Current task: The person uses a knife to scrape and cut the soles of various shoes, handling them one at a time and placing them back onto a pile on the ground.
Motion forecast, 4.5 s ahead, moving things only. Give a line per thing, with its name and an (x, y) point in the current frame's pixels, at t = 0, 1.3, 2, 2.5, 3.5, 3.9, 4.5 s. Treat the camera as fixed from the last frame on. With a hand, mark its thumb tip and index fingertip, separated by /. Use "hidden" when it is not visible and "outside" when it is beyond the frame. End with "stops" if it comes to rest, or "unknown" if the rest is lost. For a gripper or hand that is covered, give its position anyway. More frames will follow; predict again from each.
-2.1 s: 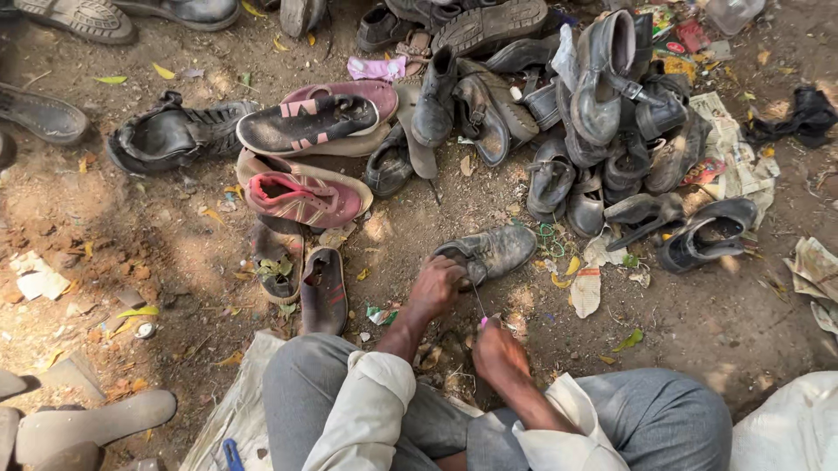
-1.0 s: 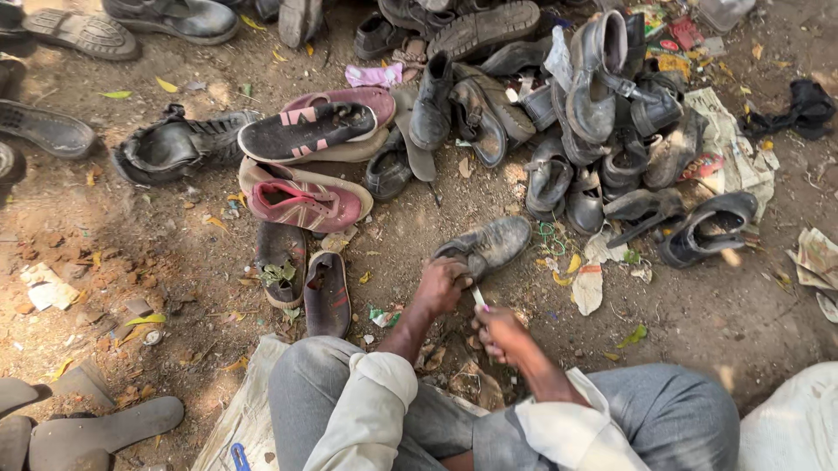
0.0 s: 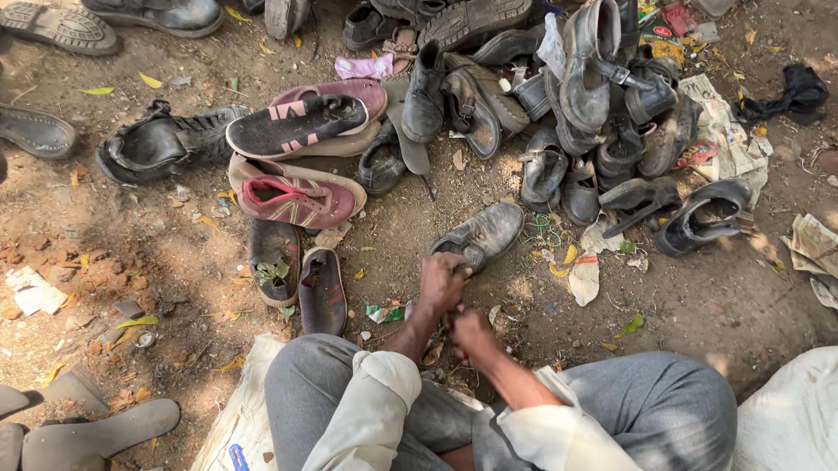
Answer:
dusty grey lace-up shoe: (479, 239) (449, 233) (450, 227) (448, 225) (443, 234) (418, 245) (415, 242)
left hand: (468, 264)/(470, 262) (466, 280)/(461, 279) (468, 275)/(465, 269) (470, 269)/(466, 267) (463, 290)/(459, 287) (465, 273)/(455, 273) (465, 254)/(462, 250)
right hand: (455, 311)/(448, 326) (465, 302)/(466, 320) (451, 332)/(449, 343) (448, 321)/(440, 329) (461, 304)/(456, 319) (464, 297)/(460, 314) (453, 308)/(448, 324)

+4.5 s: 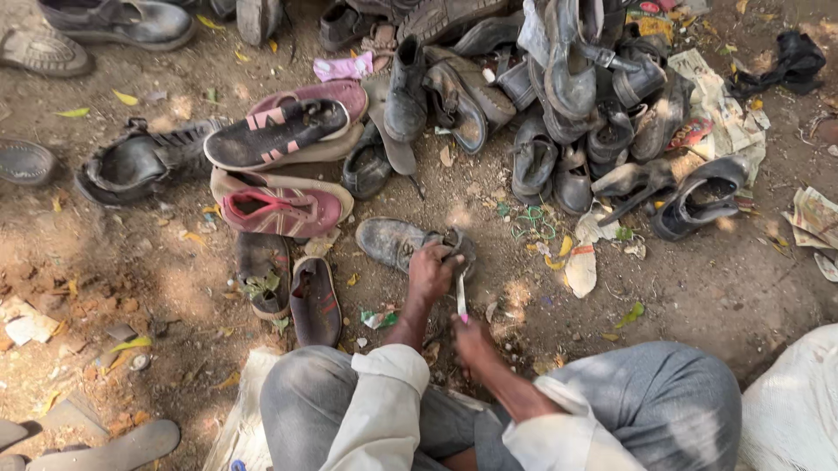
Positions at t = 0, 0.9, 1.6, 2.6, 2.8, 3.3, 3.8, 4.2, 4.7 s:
knife with pink handle: (462, 304) (451, 314) (459, 286) (455, 290) (457, 309) (448, 332) (436, 335) (463, 319) (497, 297)
dusty grey lace-up shoe: (410, 247) (402, 268) (431, 270) (425, 268) (426, 271) (424, 268) (409, 264) (408, 261) (417, 268)
left hand: (462, 257)/(459, 253) (421, 237)/(421, 238) (456, 297)/(440, 275) (449, 266)/(445, 258) (449, 267)/(445, 259) (444, 262)/(438, 256) (430, 248)/(426, 247) (415, 237)/(408, 245) (448, 317)/(476, 286)
right hand: (453, 313)/(449, 329) (448, 312)/(440, 332) (462, 287)/(463, 292) (460, 304)/(460, 313) (462, 318)/(462, 333) (457, 334)/(457, 343) (445, 336)/(442, 354) (429, 394)/(424, 396) (512, 313)/(515, 316)

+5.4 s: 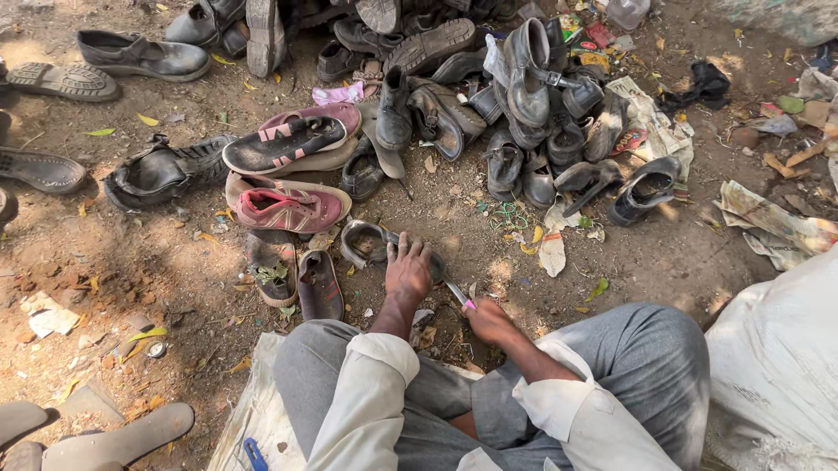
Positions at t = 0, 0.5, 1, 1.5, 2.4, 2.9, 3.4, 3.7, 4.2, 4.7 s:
knife with pink handle: (461, 297) (458, 302) (454, 297) (451, 297) (446, 263) (440, 270) (421, 295) (432, 286) (450, 271) (438, 293)
dusty grey lace-up shoe: (393, 251) (389, 257) (390, 262) (391, 261) (380, 237) (380, 240) (383, 240) (383, 244) (409, 248) (408, 251)
left hand: (424, 270)/(429, 242) (421, 276)/(424, 250) (421, 272)/(423, 244) (431, 279)/(423, 244) (430, 216)/(423, 232) (429, 216)/(423, 234) (427, 213)/(424, 232) (424, 211)/(421, 233) (457, 245)/(435, 223) (446, 228)/(429, 227)
right hand: (463, 306)/(471, 315) (461, 312)/(467, 320) (463, 306)/(466, 310) (457, 311)/(457, 312) (449, 272)/(454, 284) (440, 281)/(439, 294) (416, 305)/(413, 319) (406, 295)/(401, 308) (447, 277)/(452, 294) (436, 302)/(436, 319)

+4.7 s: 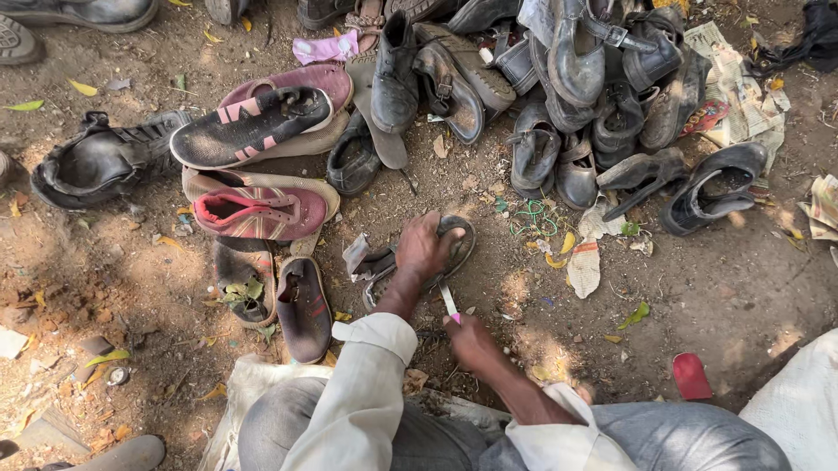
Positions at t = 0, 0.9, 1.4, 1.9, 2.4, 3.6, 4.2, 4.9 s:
knife with pink handle: (450, 305) (422, 306) (428, 314) (433, 321) (458, 305) (536, 305) (510, 274) (491, 281)
dusty grey lace-up shoe: (416, 259) (414, 254) (416, 257) (420, 256) (288, 294) hidden hidden hidden
brown shoe sole: (426, 266) (430, 262) (433, 265) (435, 289) (435, 289) (399, 248) (364, 268) hidden
dusty black lace-up shoe: (354, 160) (354, 160) (354, 160) (354, 160) (354, 160) (354, 160) (354, 160) (353, 138)
left hand: (463, 234)/(443, 230) (460, 222)/(445, 225) (459, 219)/(443, 221) (451, 217)/(440, 218) (248, 231)/(260, 229) (402, 246)/(358, 250) (322, 244)/(323, 245) (367, 166)/(355, 142)
right hand: (447, 316)/(447, 333) (419, 319)/(414, 344) (417, 347)/(410, 359) (441, 336)/(445, 355) (473, 328)/(478, 328) (543, 317)/(542, 312) (519, 291)/(519, 295) (500, 298)/(503, 301)

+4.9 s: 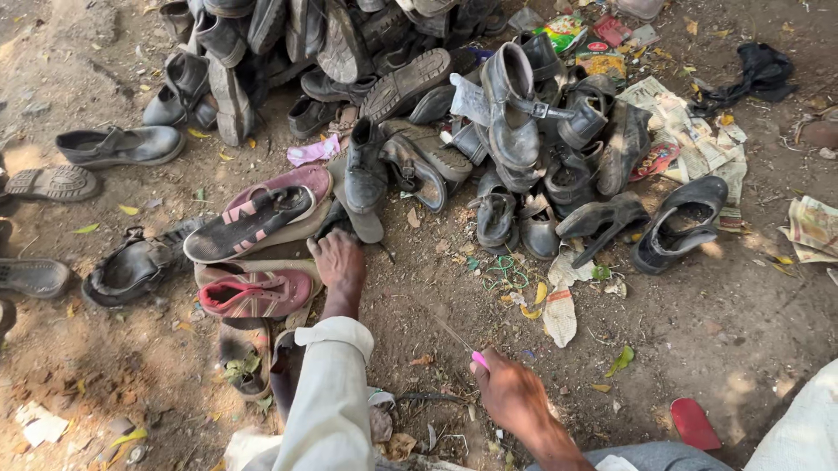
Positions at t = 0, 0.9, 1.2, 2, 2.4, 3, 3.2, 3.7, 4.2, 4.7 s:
knife with pink handle: (467, 348) (454, 356) (427, 335) (441, 344) (440, 345) (446, 362) (443, 356) (444, 362) (438, 361) (436, 358)
dusty black lace-up shoe: (337, 225) (434, 306) (430, 306) (434, 302) (436, 300) (439, 308) (436, 302) (439, 312) (429, 301) (435, 300)
left hand: (349, 248)/(337, 229) (409, 338)/(405, 336) (418, 341)/(415, 338) (418, 335)/(416, 339) (417, 334)/(417, 337) (428, 343)/(418, 343) (430, 342)/(421, 344) (431, 346)/(423, 339) (421, 331)/(417, 325) (432, 338)/(431, 333)
right hand: (476, 364)/(483, 367) (473, 377)/(477, 372) (442, 354)/(448, 355) (461, 375)/(461, 369) (461, 377)/(459, 371) (463, 391)/(460, 386) (461, 387)/(459, 382) (448, 378)/(451, 391) (442, 380)/(443, 392) (434, 373)/(431, 392)

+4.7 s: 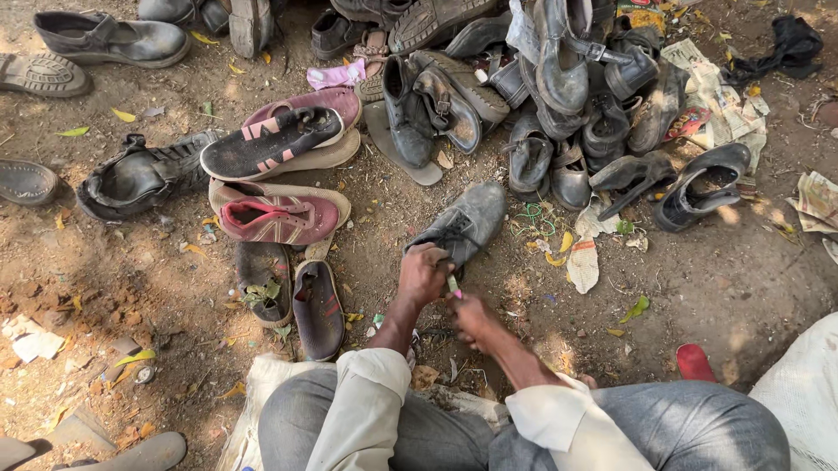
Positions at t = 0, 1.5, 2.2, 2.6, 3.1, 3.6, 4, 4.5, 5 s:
knife with pink handle: (454, 287) (476, 296) (472, 294) (465, 312) (466, 305) (467, 297) (459, 291) (467, 292) (457, 282)
dusty black lace-up shoe: (460, 230) (449, 223) (442, 219) (445, 220) (412, 236) (421, 234) (419, 232) (401, 275) (400, 269)
left hand: (450, 269)/(448, 264) (476, 278)/(468, 279) (484, 274)/(478, 276) (481, 261)/(480, 265) (473, 292)/(460, 278) (466, 268)/(460, 265) (467, 265)/(460, 255) (472, 275)/(458, 272) (445, 272)/(438, 262)
right hand: (451, 300)/(448, 317) (477, 303)/(472, 321) (471, 298)/(464, 315) (464, 324)/(458, 327) (468, 297)/(464, 308) (464, 310)/(458, 323) (450, 296)/(444, 304) (465, 294)/(463, 304) (454, 289)/(452, 304)

